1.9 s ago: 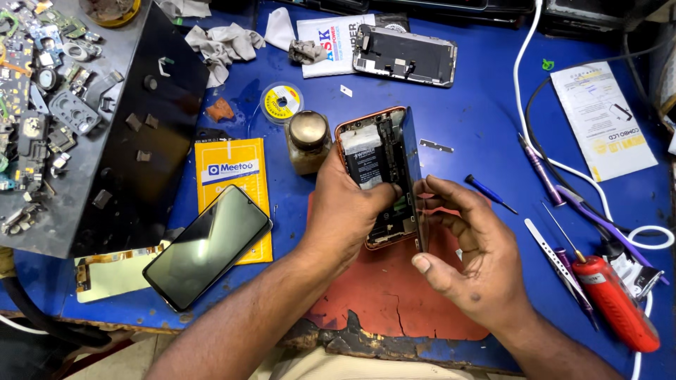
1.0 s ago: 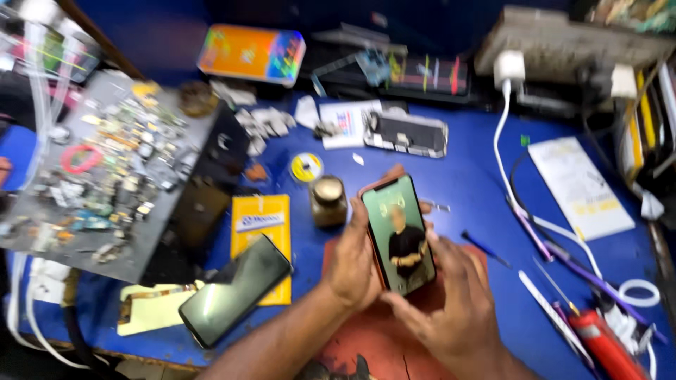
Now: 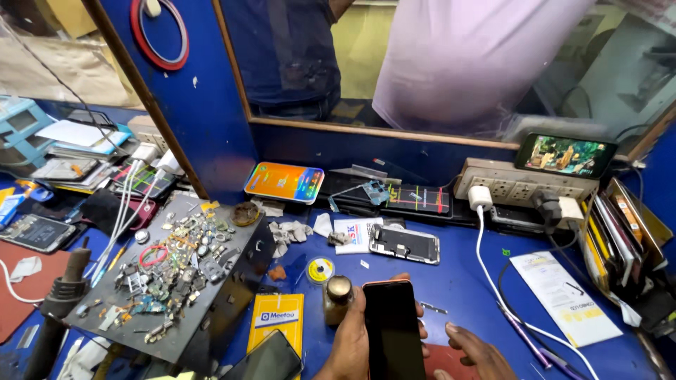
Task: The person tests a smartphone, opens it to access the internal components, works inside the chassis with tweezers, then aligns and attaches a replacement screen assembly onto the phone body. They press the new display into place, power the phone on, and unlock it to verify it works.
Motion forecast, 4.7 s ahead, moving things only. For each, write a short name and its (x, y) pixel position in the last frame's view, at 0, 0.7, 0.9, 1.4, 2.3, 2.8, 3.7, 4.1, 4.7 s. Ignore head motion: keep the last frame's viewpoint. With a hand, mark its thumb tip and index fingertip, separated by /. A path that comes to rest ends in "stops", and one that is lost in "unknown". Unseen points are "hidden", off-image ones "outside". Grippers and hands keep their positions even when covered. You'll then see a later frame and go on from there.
orange smartphone with loose screen: (394, 332) (388, 340) (385, 340) (392, 348) (390, 351) (388, 340) (388, 339) (385, 340) (382, 343)
left hand: (353, 281)/(406, 273) (347, 291)/(402, 283) (344, 291)/(399, 282) (352, 296)/(410, 291) (350, 298)/(409, 295) (351, 308)/(386, 283) (383, 338)/(385, 299) (395, 357)/(387, 312) (398, 353)/(393, 324)
right hand: (431, 363)/(448, 314) outside/(419, 378) outside outside outside outside/(405, 345) outside/(429, 345) outside/(426, 346) outside/(417, 346)

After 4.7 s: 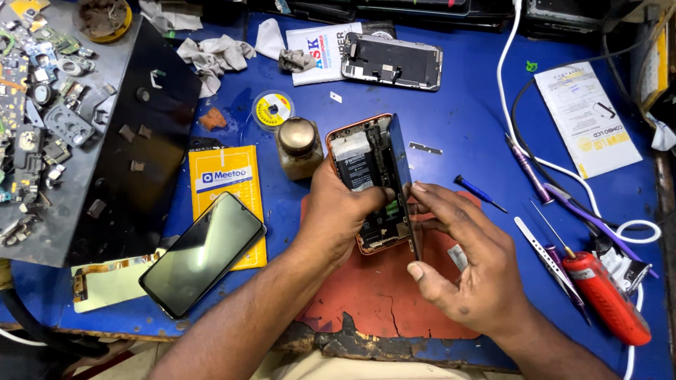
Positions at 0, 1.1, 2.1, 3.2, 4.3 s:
orange smartphone with loose screen: (372, 185) (378, 184) (381, 182) (376, 190) (383, 195)
left hand: (391, 192)/(385, 159) (367, 161)/(393, 150) (320, 144)/(395, 134) (310, 130)/(399, 105) (325, 130)/(410, 115)
right hand: (414, 264)/(421, 187) (399, 262)/(416, 183) (373, 255)/(397, 191) (435, 230)/(445, 194) (403, 261)/(407, 217)

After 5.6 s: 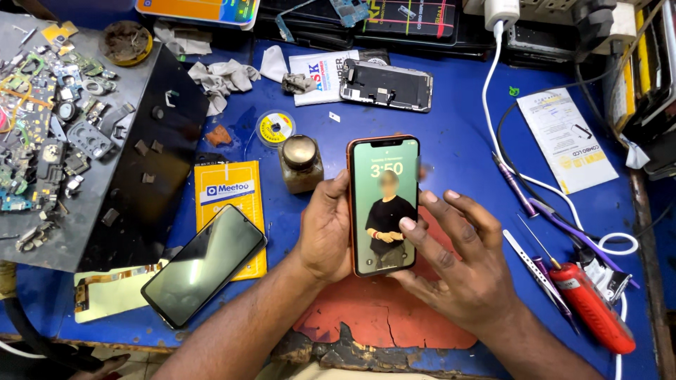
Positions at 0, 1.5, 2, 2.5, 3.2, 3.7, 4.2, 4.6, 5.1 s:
left hand: (345, 166)/(405, 156) (347, 161)/(404, 141) (349, 168)/(416, 173) (354, 175)/(421, 183) (354, 180)/(421, 179) (353, 178)/(420, 184) (355, 178)/(424, 186) (355, 176)/(422, 185) (340, 173)/(395, 172)
right hand: (392, 272)/(406, 224) (395, 289)/(417, 214) (393, 275)/(448, 187) (428, 271)/(471, 177) (443, 256)/(476, 174) (431, 262)/(466, 173) (439, 257)/(477, 174) (432, 256)/(471, 174) (391, 296)/(380, 258)

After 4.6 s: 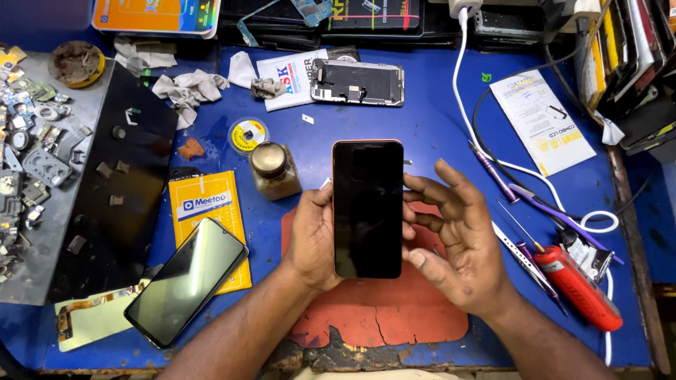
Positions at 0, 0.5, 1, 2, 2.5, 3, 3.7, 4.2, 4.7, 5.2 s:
orange smartphone with loose screen: (368, 209) (357, 194) (368, 201) (371, 207) (371, 208) (372, 213) stops
left hand: (329, 179)/(398, 182) (315, 176)/(371, 170) (327, 179)/(381, 174) (329, 176)/(401, 180) (327, 177)/(395, 178) (319, 171)/(397, 176) (330, 174)/(403, 180) (331, 177)/(400, 183) (330, 177)/(400, 182) (327, 175)/(394, 178)
right hand: (413, 254)/(444, 168) (376, 297)/(360, 260) (396, 257)/(404, 202) (416, 242)/(428, 186) (417, 244)/(432, 192) (430, 244)/(436, 189) (432, 240)/(445, 183) (427, 244)/(438, 186) (436, 237)/(452, 178) (435, 237)/(450, 181)

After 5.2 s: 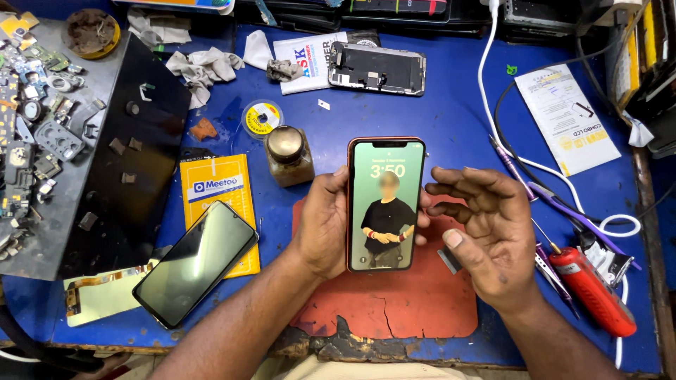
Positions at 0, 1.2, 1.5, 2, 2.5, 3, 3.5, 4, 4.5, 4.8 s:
orange smartphone with loose screen: (384, 204) (388, 207) (387, 208) (385, 207) (385, 206) (386, 206) (385, 205) (375, 196) (383, 200) (379, 189)
left hand: (344, 162)/(412, 169) (328, 160)/(418, 174) (342, 171)/(420, 182) (338, 165)/(417, 180) (328, 159)/(413, 174) (329, 157)/(414, 173) (329, 159)/(409, 172) (317, 157)/(399, 173) (328, 161)/(402, 168) (335, 163)/(399, 159)
right hand: (452, 230)/(471, 174) (450, 234)/(465, 177) (441, 243)/(460, 179) (439, 243)/(458, 179) (438, 240)/(458, 179) (440, 242)/(459, 179) (426, 246)/(445, 185) (388, 269)/(382, 234) (406, 252)/(405, 213) (396, 246)/(421, 183)

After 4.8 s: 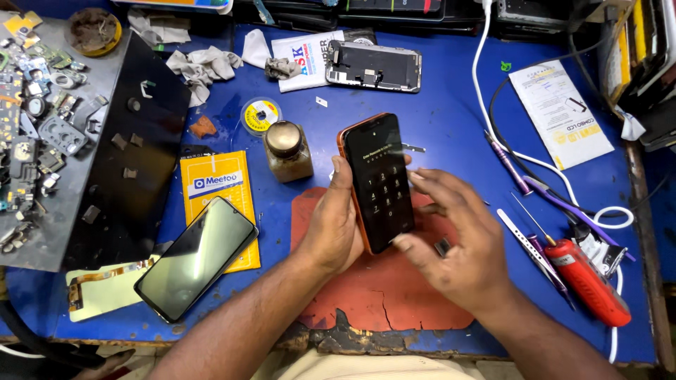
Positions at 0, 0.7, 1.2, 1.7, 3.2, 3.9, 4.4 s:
orange smartphone with loose screen: (377, 184) (387, 182) (393, 187) (386, 185) (385, 190) (388, 184) (403, 213)
left hand: (333, 159)/(396, 154) (350, 171)/(401, 158) (354, 169)/(407, 159) (343, 158)/(396, 149) (340, 160)/(392, 154) (343, 162)/(391, 142) (284, 205)/(332, 175)
right hand: (394, 239)/(418, 176) (381, 245)/(409, 167) (389, 250)/(414, 165) (423, 232)/(424, 165) (428, 242)/(425, 169) (382, 246)/(402, 168) (410, 263)/(418, 169)

